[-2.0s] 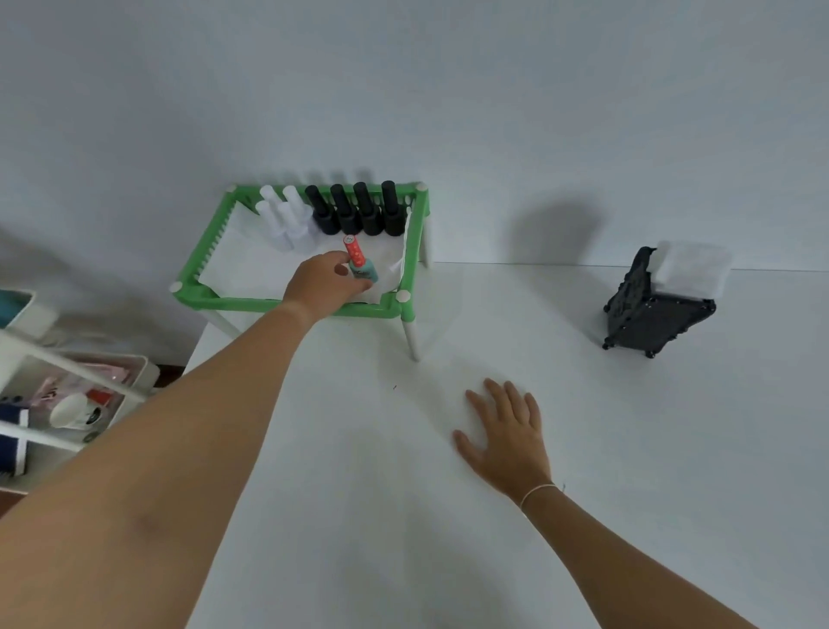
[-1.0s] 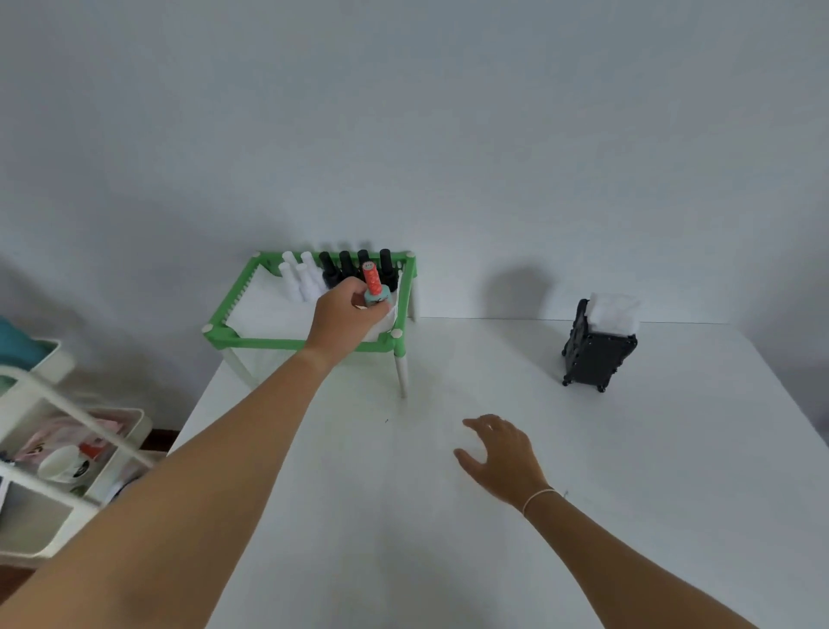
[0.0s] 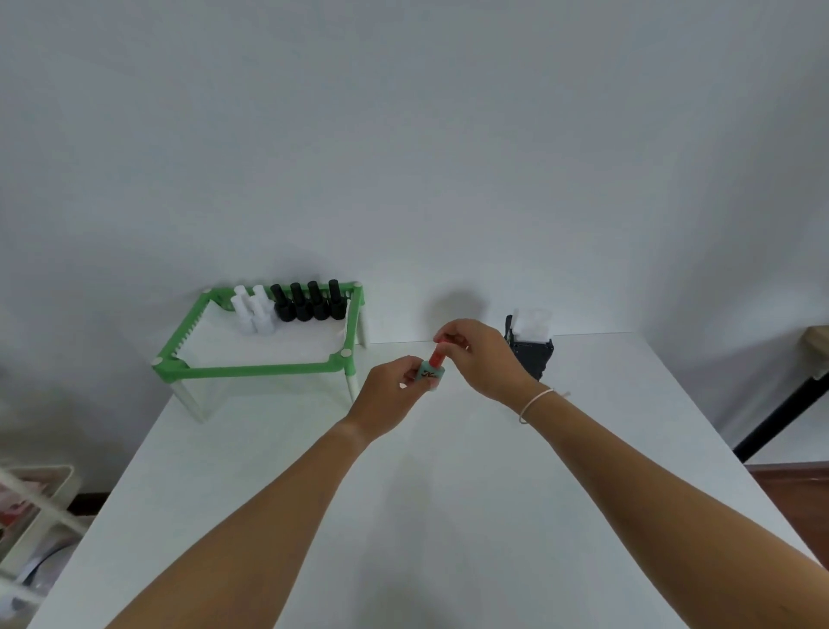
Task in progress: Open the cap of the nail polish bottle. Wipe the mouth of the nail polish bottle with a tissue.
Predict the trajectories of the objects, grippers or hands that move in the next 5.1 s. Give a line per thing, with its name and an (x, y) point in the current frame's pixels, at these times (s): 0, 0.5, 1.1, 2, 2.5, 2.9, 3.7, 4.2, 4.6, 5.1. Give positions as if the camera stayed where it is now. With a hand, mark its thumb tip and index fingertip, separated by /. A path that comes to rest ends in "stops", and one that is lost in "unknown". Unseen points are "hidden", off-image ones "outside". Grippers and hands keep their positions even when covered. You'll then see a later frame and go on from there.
teal nail polish bottle: (430, 371) (423, 360) (423, 360) (418, 367) (416, 369) (414, 370) (418, 386) (408, 389) (406, 393) (410, 398)
red nail polish cap with brush: (438, 355) (434, 340) (440, 335) (442, 332) (442, 333) (442, 337) (469, 381) (447, 402) (440, 399) (443, 414)
left hand: (438, 376)/(435, 374) (430, 366)/(429, 364) (429, 365)/(429, 362) (421, 372)/(420, 369) (419, 373)/(417, 368) (417, 375)/(415, 370) (423, 392)/(421, 392) (412, 395)/(411, 393) (411, 399)/(410, 397) (414, 404)/(413, 402)
right hand: (442, 344)/(436, 345) (436, 339)/(421, 325) (433, 334)/(422, 316) (449, 328)/(435, 331) (448, 330)/(434, 332) (449, 333)/(433, 336) (472, 381)/(460, 385) (447, 404)/(442, 408) (440, 405)/(437, 404) (440, 422)/(440, 417)

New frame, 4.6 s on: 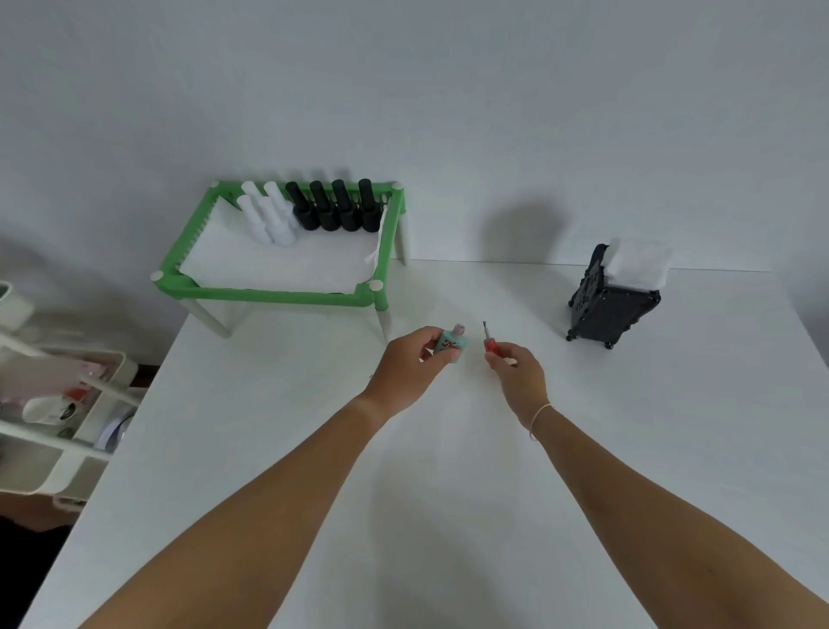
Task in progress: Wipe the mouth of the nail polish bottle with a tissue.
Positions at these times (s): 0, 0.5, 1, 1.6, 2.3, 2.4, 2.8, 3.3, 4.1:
teal nail polish bottle: (449, 341) (453, 347) (468, 345) (531, 348) (514, 339) (515, 339) (523, 336) (519, 335) (503, 341)
red nail polish cap with brush: (491, 346) (492, 364) stops
small white tissue: hidden hidden hidden hidden (628, 261) (629, 260) (663, 233) (626, 273) (585, 317)
left hand: (455, 350)/(454, 346) (458, 355)/(457, 352) (474, 356)/(473, 352) (534, 359)/(535, 356) (517, 347)/(517, 341) (518, 347)/(518, 341) (525, 345)/(528, 340) (522, 346)/(522, 337) (509, 351)/(505, 343)
right hand: (489, 351)/(485, 348) (486, 370)/(487, 364) (518, 381)/(516, 363) (646, 285)/(638, 276) (643, 260)/(632, 267) (648, 257)/(634, 263) (691, 231)/(674, 233) (657, 265)/(641, 268) (583, 326)/(569, 314)

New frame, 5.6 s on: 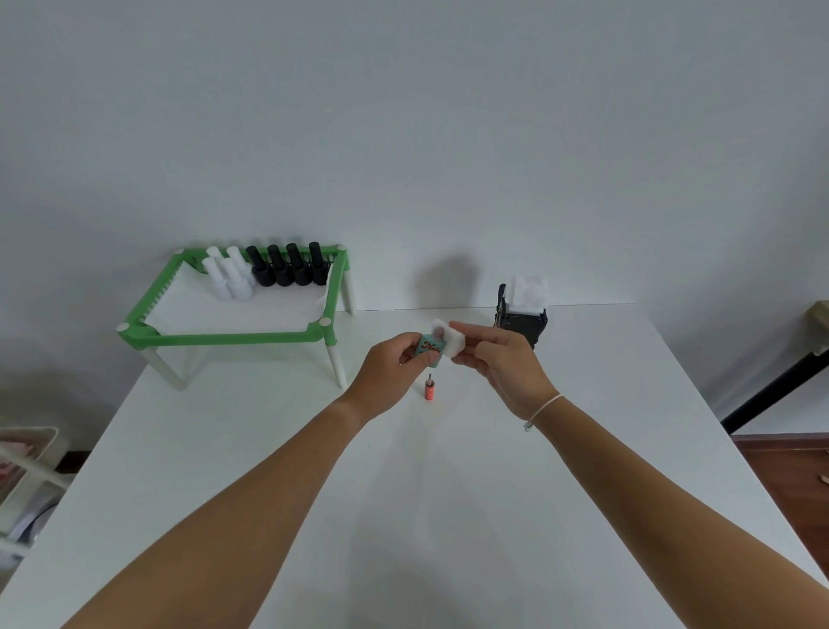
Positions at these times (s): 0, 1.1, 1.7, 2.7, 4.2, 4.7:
teal nail polish bottle: (430, 345) (436, 344) (441, 337) (452, 324) stops
small white tissue: (448, 338) (447, 330) (453, 318) (465, 311) stops
left hand: (433, 351)/(434, 347) (438, 343)/(447, 338) (436, 313)/(457, 340) (438, 322)/(457, 347) (463, 338)/(455, 315) (440, 312)/(461, 339)
right hand: (467, 350)/(448, 329) (444, 325)/(436, 320) (453, 314)/(448, 310) (468, 303)/(457, 310) (479, 301)/(466, 309) (472, 304)/(463, 305)

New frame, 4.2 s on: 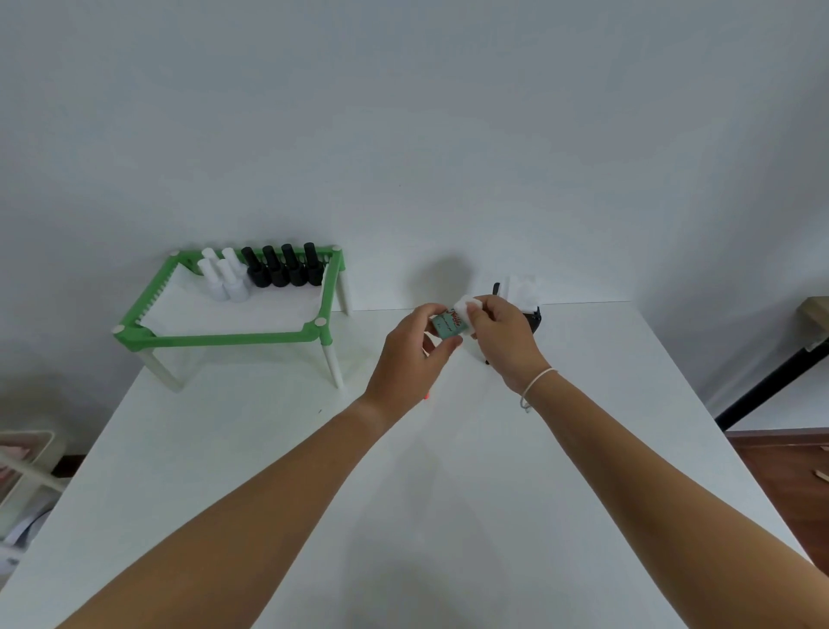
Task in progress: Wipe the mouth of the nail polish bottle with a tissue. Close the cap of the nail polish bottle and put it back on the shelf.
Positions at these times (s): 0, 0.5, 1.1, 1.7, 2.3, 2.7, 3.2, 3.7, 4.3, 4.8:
teal nail polish bottle: (448, 324) (446, 323) (429, 336) (422, 387) (409, 391) (401, 400) (392, 396) (388, 392) stops
red nail polish cap with brush: (426, 396) (426, 396) (426, 396) (426, 396) (426, 396) (426, 396) (427, 382) (437, 372) (438, 366) (439, 364)
small white tissue: (468, 311) (461, 309) (480, 335) (453, 440) (448, 446) stops
left hand: (456, 335)/(449, 313) (434, 310)/(455, 337) (415, 329)/(446, 343) (418, 395)/(432, 385) (409, 406)/(420, 387) (403, 412)/(410, 394) (394, 408)/(399, 393) (390, 403)/(392, 386) stops
right hand: (472, 299)/(460, 307) (465, 302)/(456, 303) (488, 334)/(472, 328) (462, 451)/(456, 436) (489, 439)/(457, 412) (440, 404)/(439, 387) (423, 388)/(423, 387) (440, 383)/(444, 374) (443, 363)/(439, 359) (442, 360)/(438, 358)

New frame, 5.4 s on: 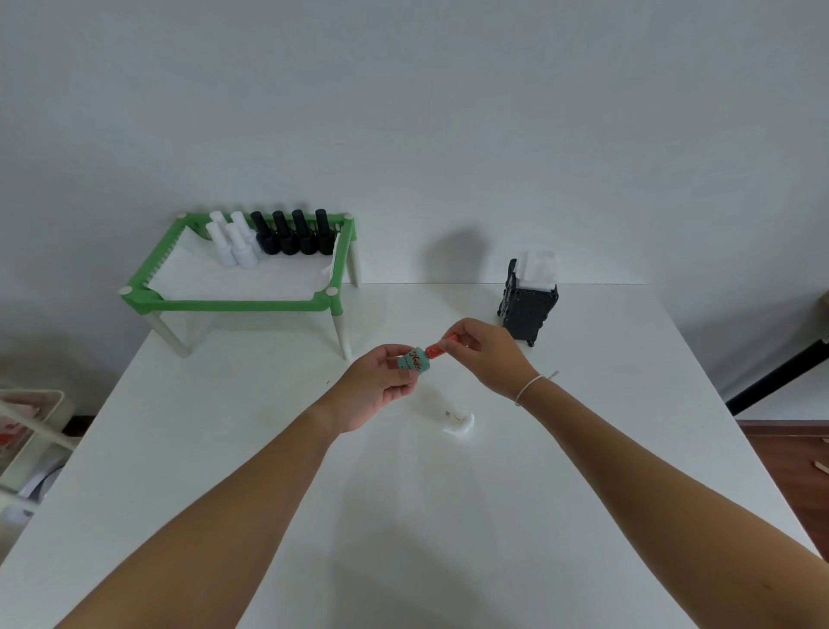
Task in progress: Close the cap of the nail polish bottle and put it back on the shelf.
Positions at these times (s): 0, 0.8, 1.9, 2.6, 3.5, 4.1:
teal nail polish bottle: (414, 361) (415, 364) (414, 363) (413, 364) (368, 310) (288, 275)
red nail polish cap with brush: (439, 348) (439, 356) (437, 356) (436, 356) (366, 288) (280, 256)
left hand: (417, 375)/(417, 354) (418, 380)/(418, 357) (417, 377)/(417, 356) (417, 378)/(416, 357) (339, 405)/(336, 388) (322, 432)/(318, 410)
right hand: (441, 341)/(444, 348) (444, 340)/(453, 353) (446, 341)/(455, 353) (445, 345)/(452, 353) (369, 276)/(373, 280) (283, 246)/(286, 248)

